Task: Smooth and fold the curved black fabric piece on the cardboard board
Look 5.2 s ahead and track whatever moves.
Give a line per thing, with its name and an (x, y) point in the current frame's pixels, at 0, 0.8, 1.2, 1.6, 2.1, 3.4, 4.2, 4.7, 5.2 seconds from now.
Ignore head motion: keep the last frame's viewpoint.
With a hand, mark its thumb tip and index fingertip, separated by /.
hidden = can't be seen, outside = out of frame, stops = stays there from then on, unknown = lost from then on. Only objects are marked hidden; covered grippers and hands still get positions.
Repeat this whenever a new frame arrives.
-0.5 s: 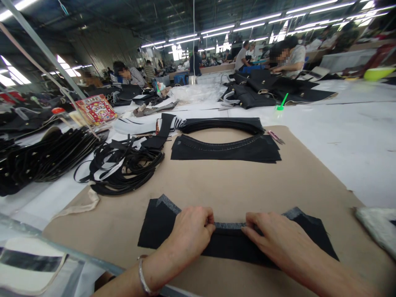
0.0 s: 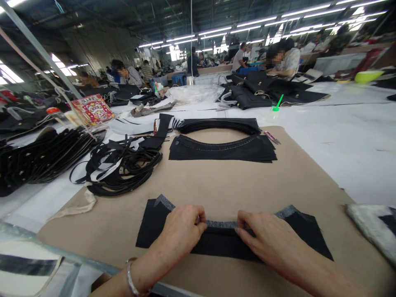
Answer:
curved black fabric piece with gray edge: (223, 239) (222, 239) (221, 239) (222, 239) (225, 241) (234, 237) (231, 237) (232, 248) (224, 243)
left hand: (203, 226)/(205, 228) (197, 224)/(201, 227) (198, 223)/(201, 226) (199, 223)/(202, 227) (199, 223)/(199, 224) (225, 243)/(243, 235) (232, 243)/(240, 229) (233, 239)/(237, 241) (230, 238)/(235, 242)
right hand: (243, 227)/(246, 235) (248, 225)/(253, 235) (247, 224)/(252, 234) (248, 225)/(253, 234) (248, 227)/(251, 232) (277, 226)/(277, 230) (276, 231)/(278, 234) (249, 257)/(252, 269) (273, 235)/(262, 226)

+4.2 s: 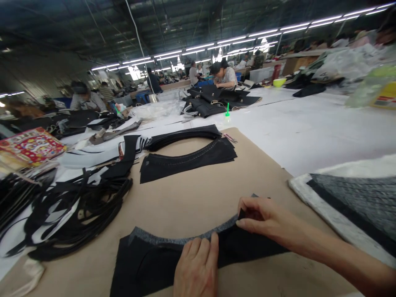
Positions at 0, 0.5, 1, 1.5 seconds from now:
curved black fabric piece with gray edge: (201, 250) (207, 256) (200, 255) (202, 255)
left hand: (210, 253)/(215, 235) (209, 249)/(213, 249) (206, 249)/(212, 251) (207, 248)/(213, 255)
right hand: (238, 226)/(241, 228) (218, 263)/(224, 273) (241, 229)/(231, 224) (246, 219)/(242, 223)

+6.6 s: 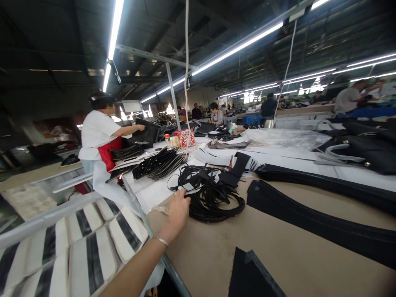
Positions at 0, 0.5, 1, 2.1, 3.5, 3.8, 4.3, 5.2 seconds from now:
curved black fabric piece with gray edge: (266, 285) (266, 285) (266, 285) (266, 285) outside outside outside outside
narrow black strip: (197, 194) (232, 228) outside hidden outside outside outside outside

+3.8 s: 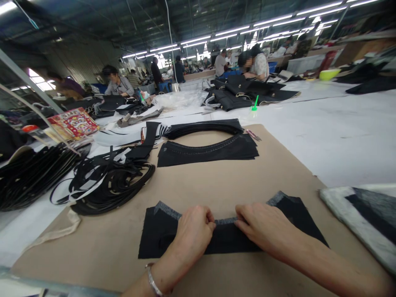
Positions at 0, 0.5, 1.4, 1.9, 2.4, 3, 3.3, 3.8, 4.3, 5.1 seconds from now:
curved black fabric piece with gray edge: (226, 236) (223, 236) stops
left hand: (211, 226)/(214, 227) (209, 223)/(211, 218) (224, 240)/(241, 226) (228, 237)/(245, 225) (231, 236)/(248, 225) (233, 234)/(252, 225) (235, 236)/(255, 227) (234, 236)/(248, 223) (231, 237)/(245, 224) (231, 235)/(244, 225)
right hand: (241, 217)/(245, 224) (242, 220)/(244, 224) (266, 213)/(269, 216) (265, 214)/(269, 215) (276, 209)/(280, 210) (278, 209)/(282, 211) (278, 209)/(284, 212) (272, 206)/(276, 207) (271, 205)/(273, 204) (277, 201)/(272, 196)

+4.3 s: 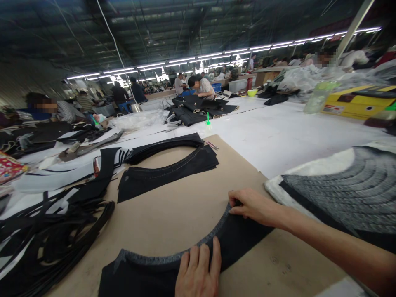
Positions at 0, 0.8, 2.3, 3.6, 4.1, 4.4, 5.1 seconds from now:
curved black fabric piece with gray edge: (197, 258) (198, 259) (192, 269) (199, 269) (199, 268) (201, 267) (197, 270)
left hand: (206, 260)/(216, 239) (205, 258)/(215, 241) (218, 265)/(215, 239) outside/(168, 278) (152, 262)/(154, 262) (151, 262)/(155, 265) (153, 261)/(152, 257)
right hand: (233, 210)/(234, 208) (237, 204)/(232, 201) (230, 212)/(226, 210) (213, 270)/(188, 269) (211, 269)/(186, 268) (211, 269)/(186, 266) (207, 266)/(180, 264)

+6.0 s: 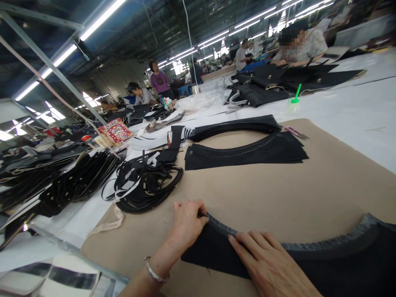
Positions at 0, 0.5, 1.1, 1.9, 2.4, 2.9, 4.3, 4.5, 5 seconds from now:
curved black fabric piece with gray edge: (266, 262) (262, 260) (259, 258) (258, 259) (258, 261) (256, 259) (252, 259) stops
narrow black strip: (266, 250) (262, 249) (259, 248) (258, 249) (260, 250) (258, 248) (253, 247) stops
left hand: (206, 217)/(206, 217) (206, 217)/(203, 214) (197, 214)/(199, 210) (192, 227)/(206, 219) (194, 216)/(208, 210) (198, 211)/(204, 218) (187, 225)/(201, 219) (186, 227)/(201, 219) (184, 229)/(200, 217)
right hand: (254, 262)/(232, 241) (231, 251)/(215, 228) (233, 250)/(214, 230) (228, 248)/(212, 229) (215, 223)/(212, 216) (213, 224)/(209, 222) (217, 230)/(201, 218) (213, 227)/(200, 219) (215, 226)/(198, 218)

